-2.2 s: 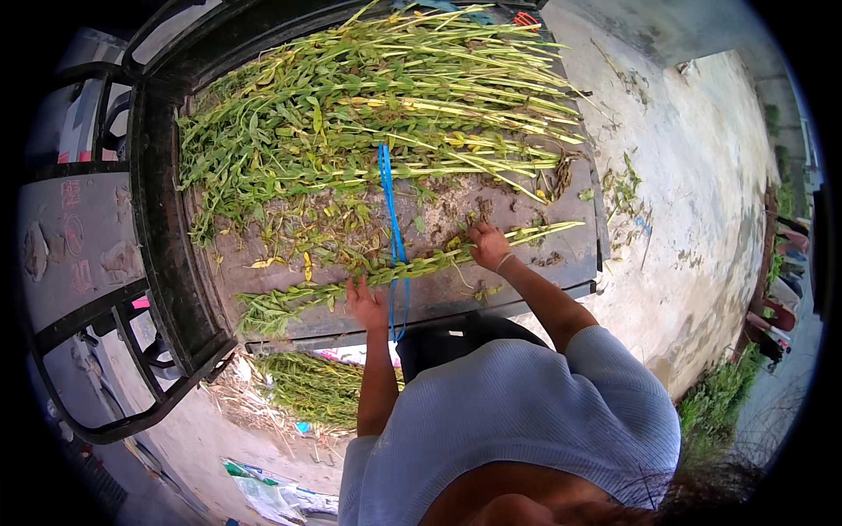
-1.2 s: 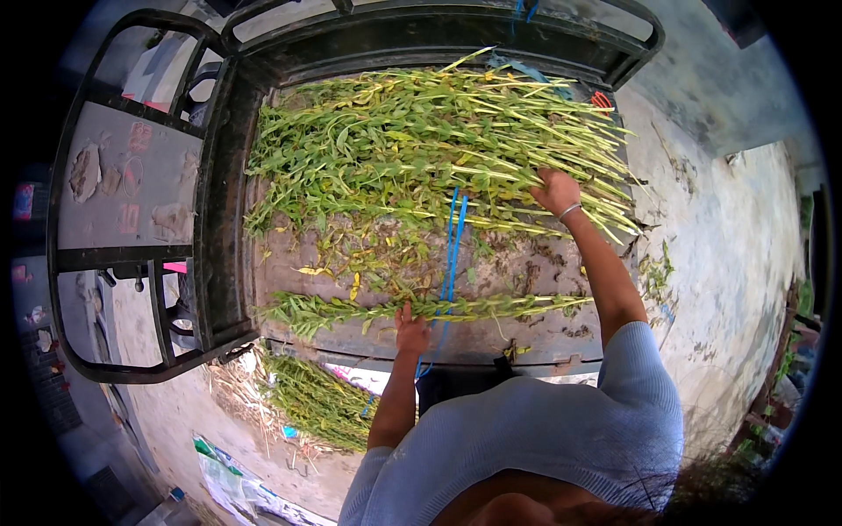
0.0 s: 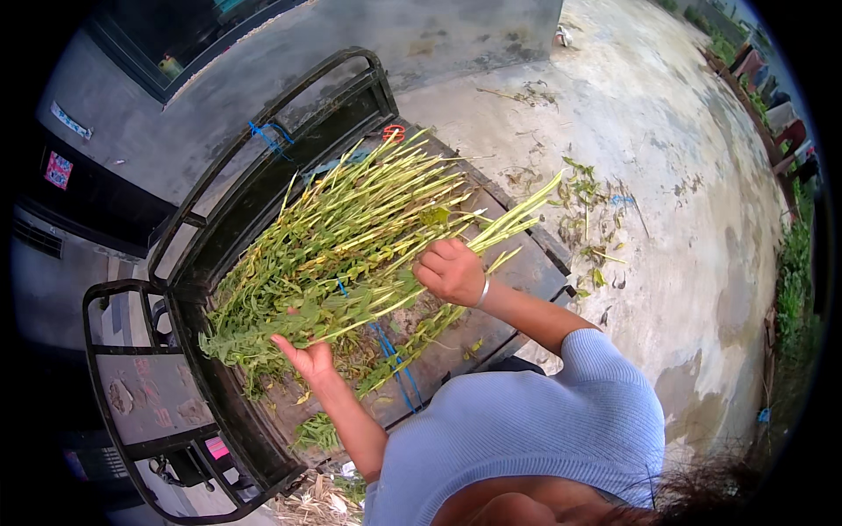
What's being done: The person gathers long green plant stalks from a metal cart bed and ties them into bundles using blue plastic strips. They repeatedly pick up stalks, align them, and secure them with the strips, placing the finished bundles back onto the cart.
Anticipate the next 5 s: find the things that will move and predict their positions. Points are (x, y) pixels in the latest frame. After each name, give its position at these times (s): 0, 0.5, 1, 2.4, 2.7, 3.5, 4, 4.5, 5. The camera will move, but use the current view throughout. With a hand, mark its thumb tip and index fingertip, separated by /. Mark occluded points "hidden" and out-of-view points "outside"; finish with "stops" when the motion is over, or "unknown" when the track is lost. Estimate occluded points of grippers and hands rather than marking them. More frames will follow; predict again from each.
bundle of green stalks: (401, 358) (401, 358) (401, 358) (404, 369) (408, 374) (412, 372) (417, 369) (416, 371) (411, 380)
bunch of green stalks: (388, 287) (391, 346) (395, 357) (404, 372) (406, 376) hidden hidden hidden hidden
yellow-green leaf: (435, 216) (445, 271) (536, 210) hidden hidden hidden hidden hidden hidden
left hand: (274, 340)/(281, 315) (299, 378)/(299, 365) (319, 410)/(318, 399) (387, 396)/(397, 396) (407, 392)/(401, 394) (440, 381)/(430, 385) (442, 381)/(436, 385) (445, 385)/(444, 391) (456, 398)/(460, 404)
right hand: (430, 278)/(426, 268) (455, 275)/(463, 251) (552, 210)/(546, 216) (462, 300)/(462, 297) (448, 320)/(449, 319) (434, 330)/(432, 328) (433, 340)/(428, 334) (441, 346)/(427, 325) (402, 269)/(381, 252)

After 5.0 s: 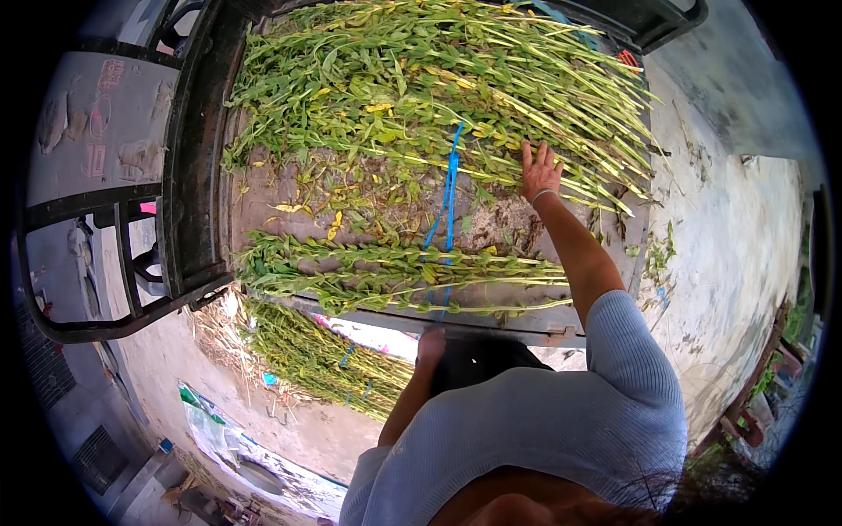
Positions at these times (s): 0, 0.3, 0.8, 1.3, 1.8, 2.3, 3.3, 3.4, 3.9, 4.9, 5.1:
bunch of green stalks: hidden hidden hidden hidden hidden hidden hidden hidden (455, 155) (437, 129) (452, 105)
left hand: (443, 329)/(439, 335) (448, 332)/(442, 339) (446, 330)/(451, 337) (462, 334)/(466, 340) (458, 335)/(455, 341) (456, 334)/(455, 341) (452, 334)/(447, 344) (452, 335)/(447, 343) (451, 351)/(431, 336) (440, 346)/(436, 347) (439, 345)/(435, 347)
right hand: (528, 177)/(529, 141) (531, 162)/(532, 129) (443, 292)/(427, 249) (453, 272)/(439, 245) (455, 270)/(440, 244) (436, 253)/(426, 224) (476, 214)/(471, 189) (478, 217)/(473, 190) (528, 184)/(530, 164) (536, 146)/(533, 120) (556, 110)/(550, 90)

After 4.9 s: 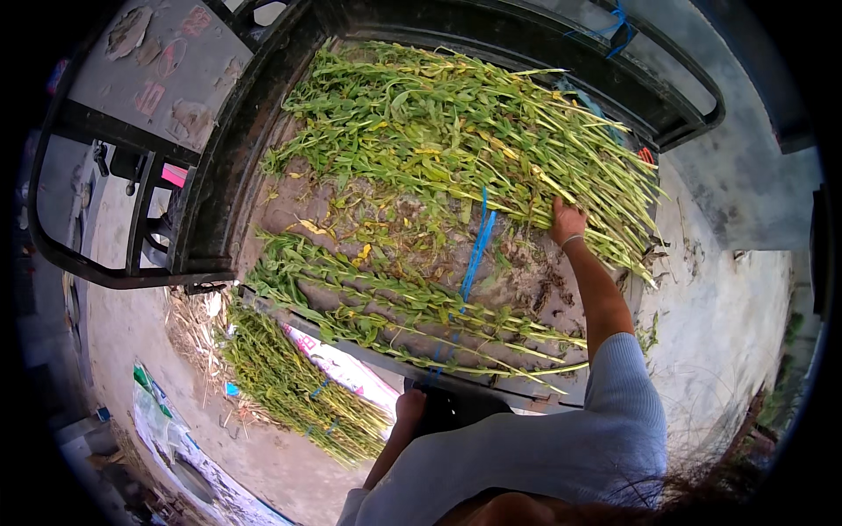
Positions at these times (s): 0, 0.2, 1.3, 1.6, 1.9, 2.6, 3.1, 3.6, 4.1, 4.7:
bunch of green stalks: (474, 191) (498, 172) (684, 48) (558, 196) (580, 233) (550, 281) (460, 305) (434, 308) (442, 314) (422, 308)
left hand: (426, 395)/(421, 395) (426, 394)/(421, 395) (405, 353)/(402, 354) (408, 353)/(403, 356) (434, 336)/(435, 333) (508, 251)/(511, 229) (404, 291)/(405, 276) (380, 300)/(388, 302) (398, 333)/(399, 328) (382, 340)/(388, 340)
right hand: (556, 224)/(558, 200) (583, 194)/(581, 176) (785, 135)/(788, 129) (622, 259)/(629, 247) (617, 291)/(622, 283) (605, 333)/(617, 323) (515, 346)/(534, 318) (487, 351)/(500, 323) (483, 374)/(496, 353) (518, 343)/(517, 341)

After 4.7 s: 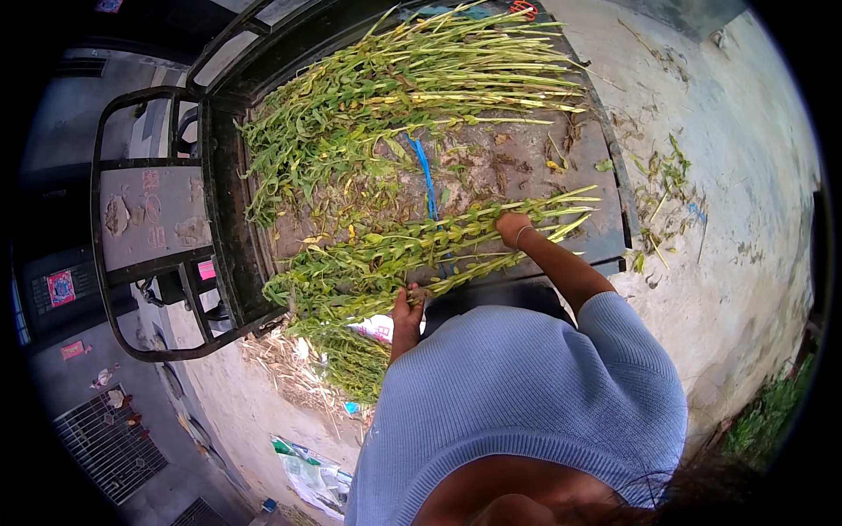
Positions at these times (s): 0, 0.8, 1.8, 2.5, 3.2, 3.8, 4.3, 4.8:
bundle of green stalks: (418, 252) (421, 248) (440, 244) (427, 245) (416, 253) stops
leafy green stalk: hidden hidden hidden hidden hidden hidden (381, 125) (428, 253)
left hand: (399, 288)/(404, 286) (407, 278)/(415, 276) (423, 260)/(429, 257) (398, 258)/(407, 261) (426, 334)/(430, 335) (448, 349)/(456, 352) (437, 332)/(441, 333) (443, 337)/(451, 340)
right hand: (505, 230)/(504, 229) (566, 239)/(567, 235) (588, 214)/(598, 211) (582, 219)/(588, 211) (479, 227)/(483, 224) (460, 169)/(461, 165) (440, 99)/(441, 97) (519, 239)/(519, 236)

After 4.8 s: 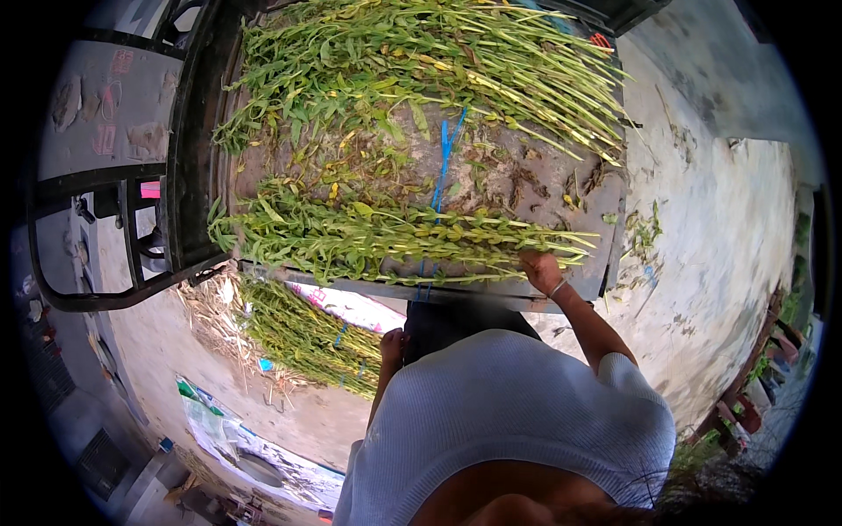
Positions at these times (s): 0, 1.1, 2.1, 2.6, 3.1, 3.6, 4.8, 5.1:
bunch of green stalks: hidden (458, 101) (471, 90) (470, 178) (423, 242) (425, 227) hidden hidden
left hand: (399, 330)/(406, 334) (402, 340)/(404, 343) (401, 344)/(402, 343) (388, 328)/(388, 326) (380, 346)/(383, 347) (368, 351)/(372, 353) (386, 328)/(390, 330) (388, 344)/(392, 346)
right hand: (522, 263)/(522, 260) (519, 187)/(523, 177) (597, 123)/(608, 127) (658, 245)/(664, 242) (509, 259)/(513, 253) (515, 244)/(513, 238) (517, 57)/(516, 15) (506, 63)/(500, 14)

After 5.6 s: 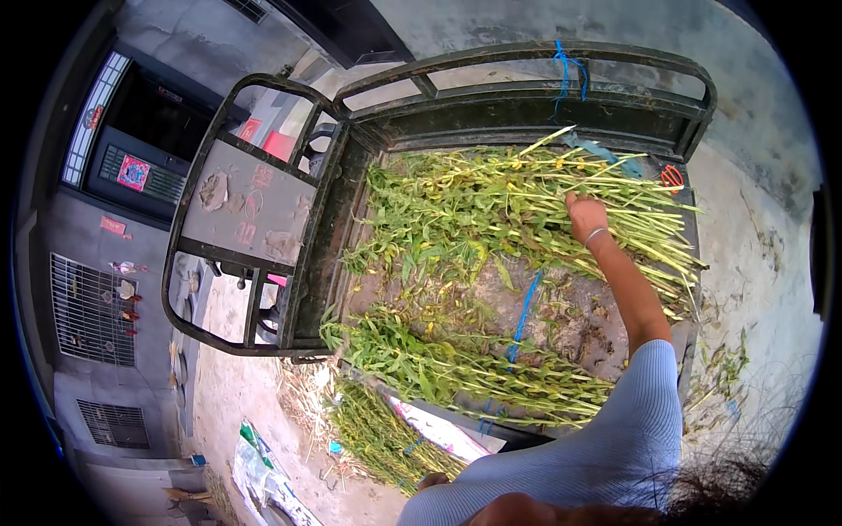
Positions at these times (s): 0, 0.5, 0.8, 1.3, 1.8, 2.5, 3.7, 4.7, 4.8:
bunch of green stalks: (520, 200) (530, 232) (541, 233) (537, 297) (489, 351) (493, 362) (497, 379) (512, 375) (515, 373)
left hand: (442, 460)/(445, 462) (446, 455)/(448, 457) (440, 454)/(442, 455) (435, 434)/(438, 435) (403, 349)/(396, 325) (496, 387)/(500, 358) (495, 377)/(494, 370) (533, 440)/(522, 438) (542, 454)/(531, 452)
right hand: (580, 218)/(577, 203) (612, 261)/(605, 231) (609, 273)/(611, 226) (590, 350)/(602, 317) (578, 416)/(575, 399) (554, 428)/(557, 416) (546, 439)/(545, 425) (541, 427)/(541, 412) (541, 424)/(542, 409)

